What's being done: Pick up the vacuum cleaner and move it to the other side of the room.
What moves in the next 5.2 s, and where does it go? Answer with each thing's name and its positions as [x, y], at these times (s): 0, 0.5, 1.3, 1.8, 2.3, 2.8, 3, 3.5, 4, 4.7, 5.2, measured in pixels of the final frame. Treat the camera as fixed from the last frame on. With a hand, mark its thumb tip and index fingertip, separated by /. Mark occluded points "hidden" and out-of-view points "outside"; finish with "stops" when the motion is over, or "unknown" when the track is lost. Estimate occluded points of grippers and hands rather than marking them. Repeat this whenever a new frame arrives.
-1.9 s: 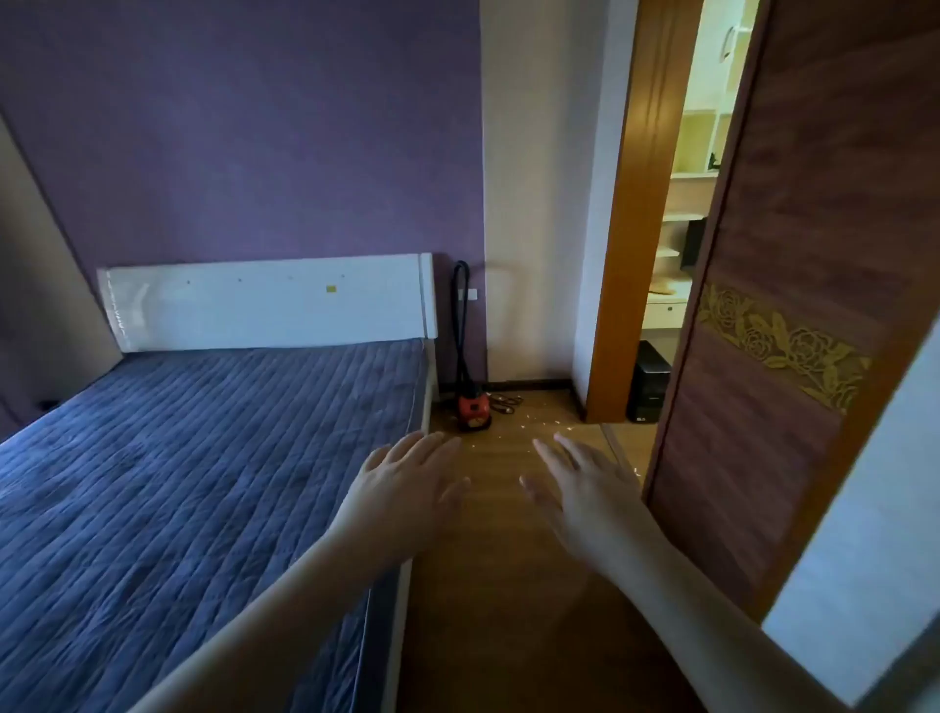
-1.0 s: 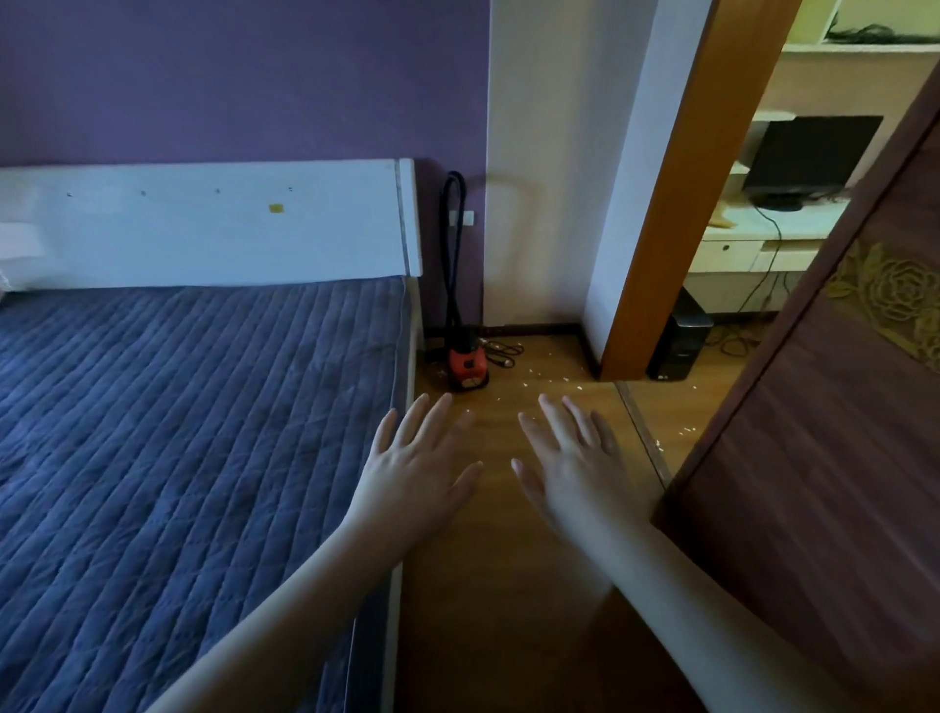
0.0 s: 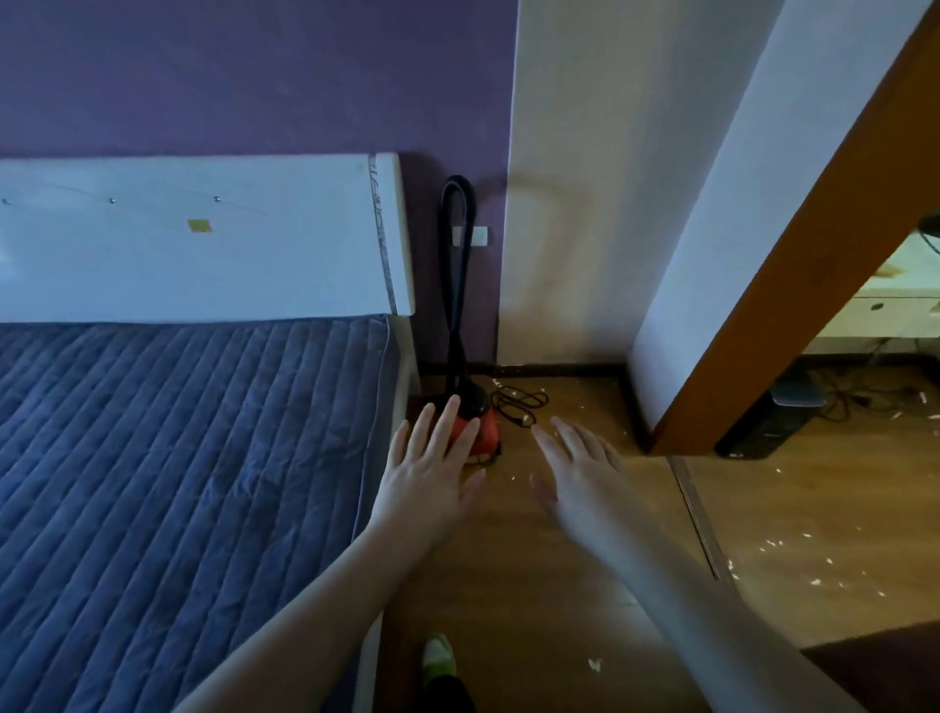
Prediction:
black power cord with plug: [517, 403] [517, 403] [517, 403] [517, 403] [517, 403] [518, 408] [520, 415] [522, 402] [494, 362] [489, 361] [476, 361]
left hand: [484, 463]/[473, 413] [452, 334]/[445, 298] [487, 306]/[484, 283] [490, 365]/[494, 350] [495, 389]/[495, 380] [490, 386]/[490, 380] [490, 391]/[491, 387] [495, 390]/[496, 377] [478, 358]/[483, 358] [478, 350]/[485, 357] [477, 347]/[477, 352]
right hand: [531, 475]/[536, 422] [502, 345]/[512, 316] [525, 326]/[527, 311] [512, 384]/[516, 370] [508, 412]/[519, 391] [509, 421]/[519, 404] [516, 417]/[521, 417] [518, 404]/[520, 403] [492, 365]/[493, 361] [481, 364]/[489, 365] [463, 375]/[465, 376]

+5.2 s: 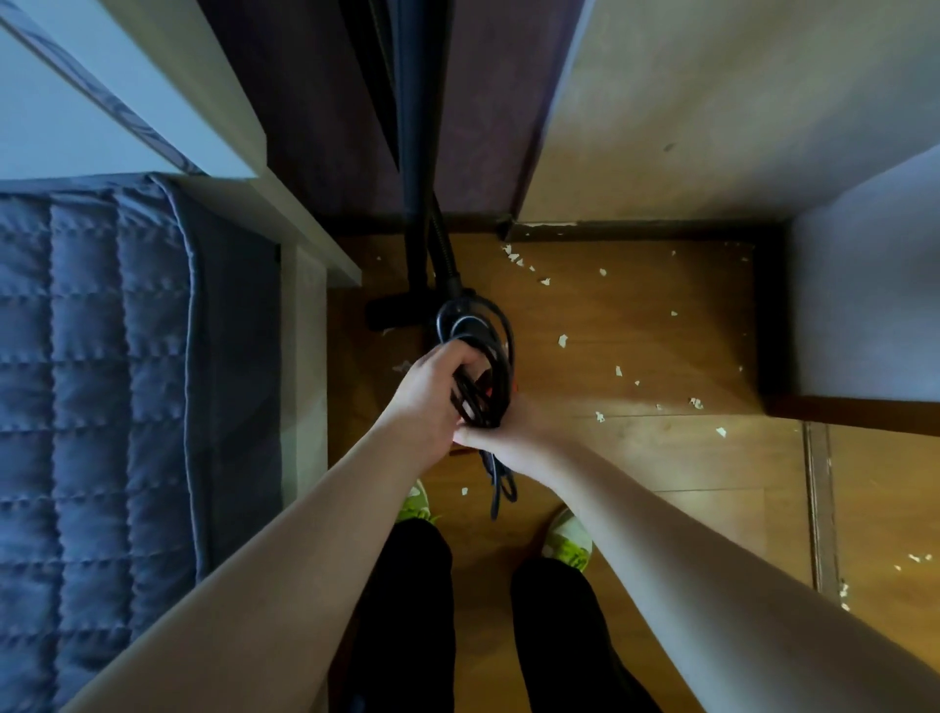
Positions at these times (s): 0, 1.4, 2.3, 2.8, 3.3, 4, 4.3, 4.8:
red and black vacuum cleaner: [473, 385] [443, 368] [560, 434] outside hidden hidden hidden hidden
black power cord with plug: [485, 390] [475, 333] [609, 362] outside hidden hidden hidden hidden
left hand: [488, 356]/[487, 369] [446, 217]/[433, 188] [486, 220]/[472, 188] unknown
right hand: [444, 433]/[451, 436] [456, 348]/[467, 343] [581, 380]/[582, 426] outside unknown

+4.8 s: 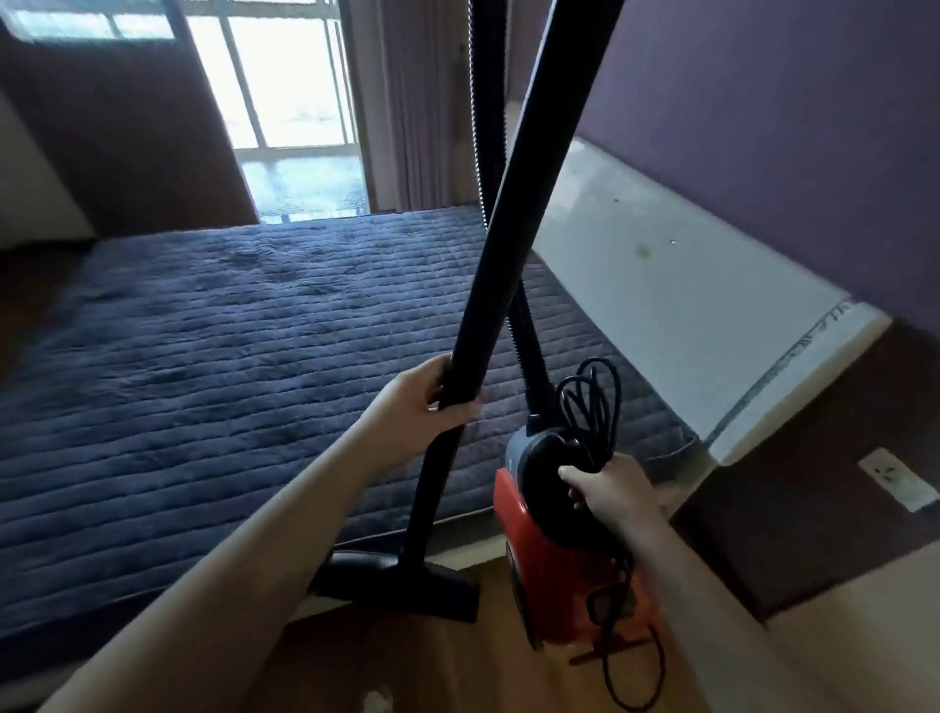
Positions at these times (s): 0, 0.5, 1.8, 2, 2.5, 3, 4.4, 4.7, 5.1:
red and black vacuum cleaner: [567, 529] [207, 571] outside outside outside outside outside outside outside
black power cord with plug: [592, 429] [235, 432] outside outside outside outside outside outside outside
left hand: [481, 407]/[479, 384] [32, 510]/[4, 475] outside outside unknown
right hand: [562, 468]/[570, 491] [217, 494]/[237, 490] outside outside outside outside outside outside outside

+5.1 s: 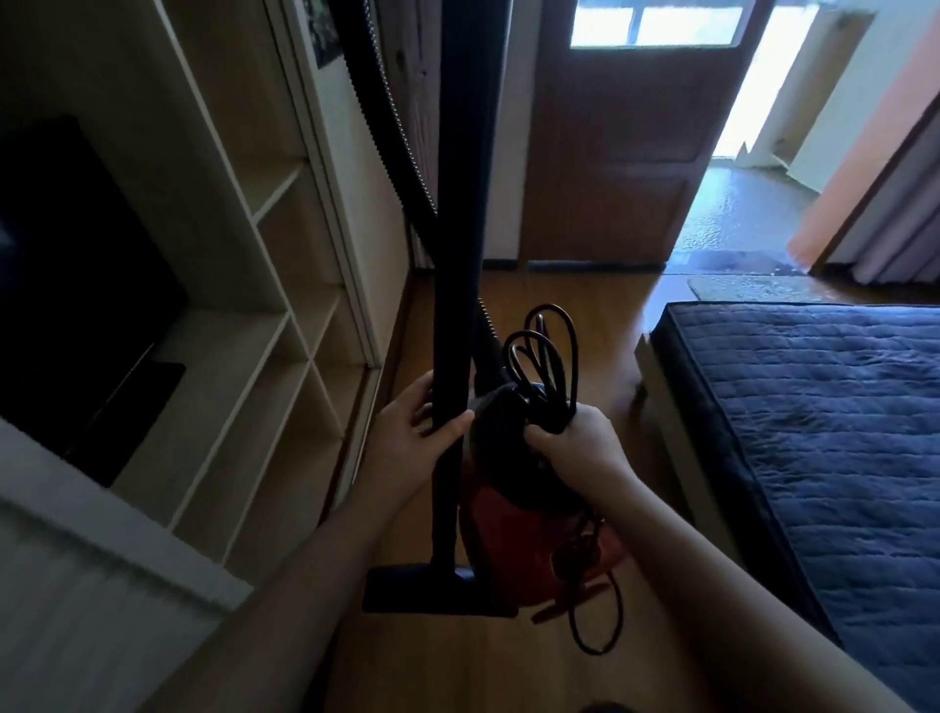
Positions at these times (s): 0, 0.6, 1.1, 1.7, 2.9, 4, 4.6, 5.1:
red and black vacuum cleaner: [532, 500] [572, 281] [575, 181] [581, 112] [664, 85] [818, 111] [903, 122] outside
black power cord with plug: [545, 382] [586, 197] [592, 116] [615, 69] [701, 72] [864, 103] outside outside
left hand: [470, 416]/[463, 378] [539, 220]/[540, 182] [549, 118]/[545, 98] [573, 76]/[577, 57] [670, 67]/[678, 54] [834, 95]/[847, 84] [929, 108]/outside outside
right hand: [527, 428]/[530, 429] [567, 230]/[570, 236] [578, 143]/[580, 146] [597, 92]/[600, 94] [684, 87]/[679, 91] [842, 111]/[841, 116] [931, 123]/[928, 125] outside

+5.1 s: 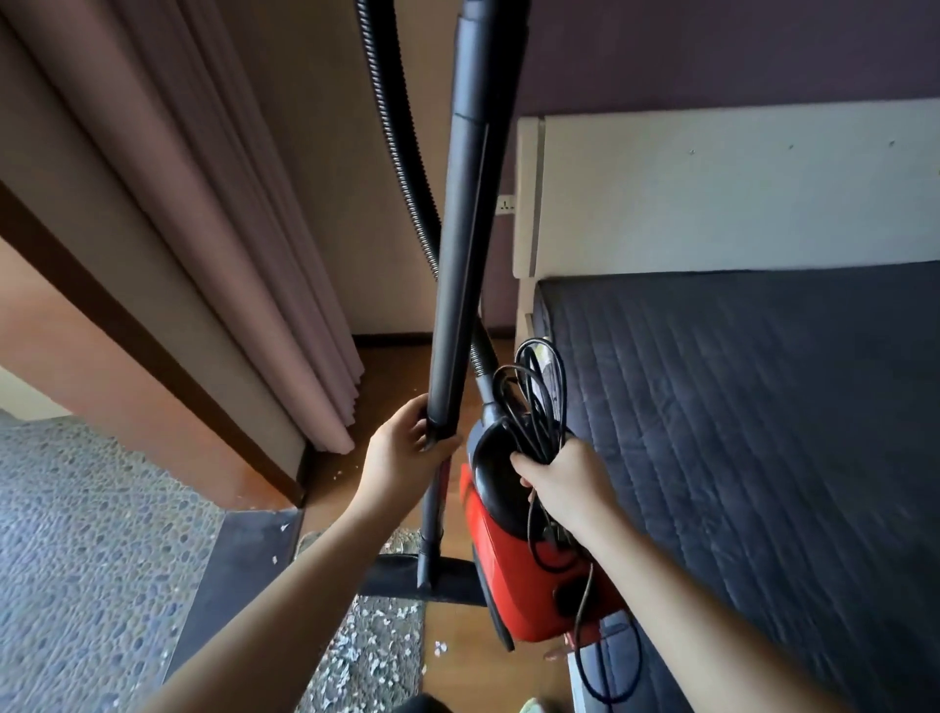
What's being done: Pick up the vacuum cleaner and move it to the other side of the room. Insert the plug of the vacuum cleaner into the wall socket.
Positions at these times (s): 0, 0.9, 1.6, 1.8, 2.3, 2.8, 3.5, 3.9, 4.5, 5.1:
red and black vacuum cleaner: [532, 526] [454, 320] [462, 286] [460, 309] [459, 357] [456, 367] stops
black power cord with plug: [536, 412] [460, 243] [464, 238] [464, 266] [469, 335] [464, 351] [472, 348] [473, 328] [476, 313] [469, 291]
left hand: [455, 444]/[449, 405] [411, 263]/[395, 244] [433, 228]/[424, 216] [434, 244]/[426, 234] [444, 289]/[442, 284] [447, 299]/[443, 293] [434, 306]/[424, 300] [469, 332]/[470, 332] [471, 318]/[472, 313] [460, 291]/[466, 287]
right hand: [514, 454]/[527, 463] [445, 265]/[454, 277] [455, 252]/[459, 254] [455, 279]/[459, 278] [457, 341]/[459, 346] [454, 356]/[455, 359] [465, 355]/[462, 356] [465, 329]/[464, 333] [482, 305]/[478, 308] [482, 291]/[493, 279]

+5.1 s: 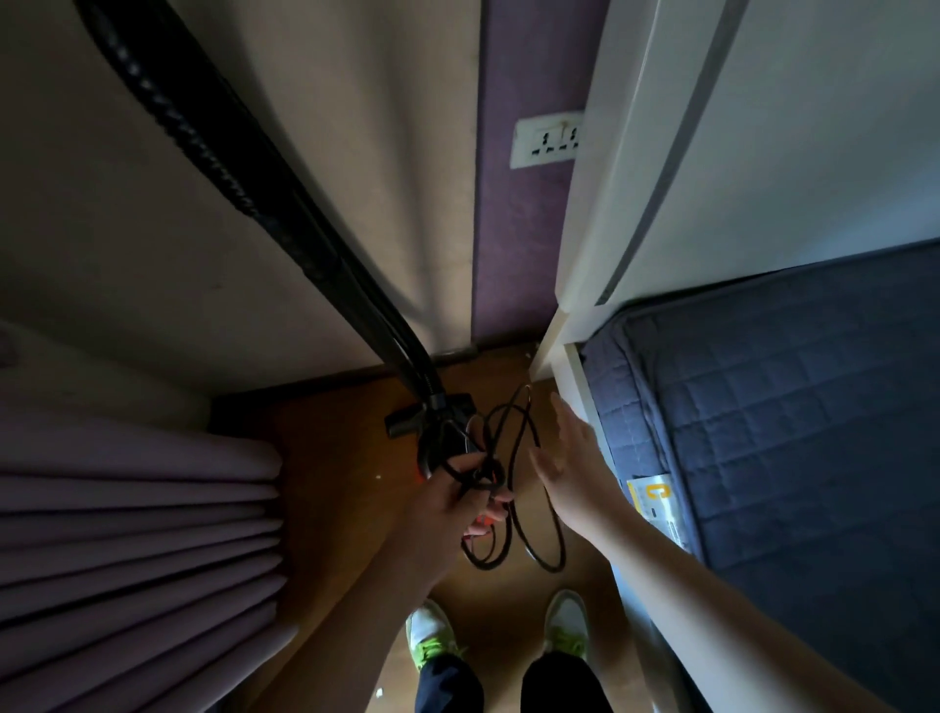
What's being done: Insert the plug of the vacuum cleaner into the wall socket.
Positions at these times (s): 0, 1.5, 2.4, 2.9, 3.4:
black power cord with plug: [507, 485] hidden hidden [620, 45] [551, 183]

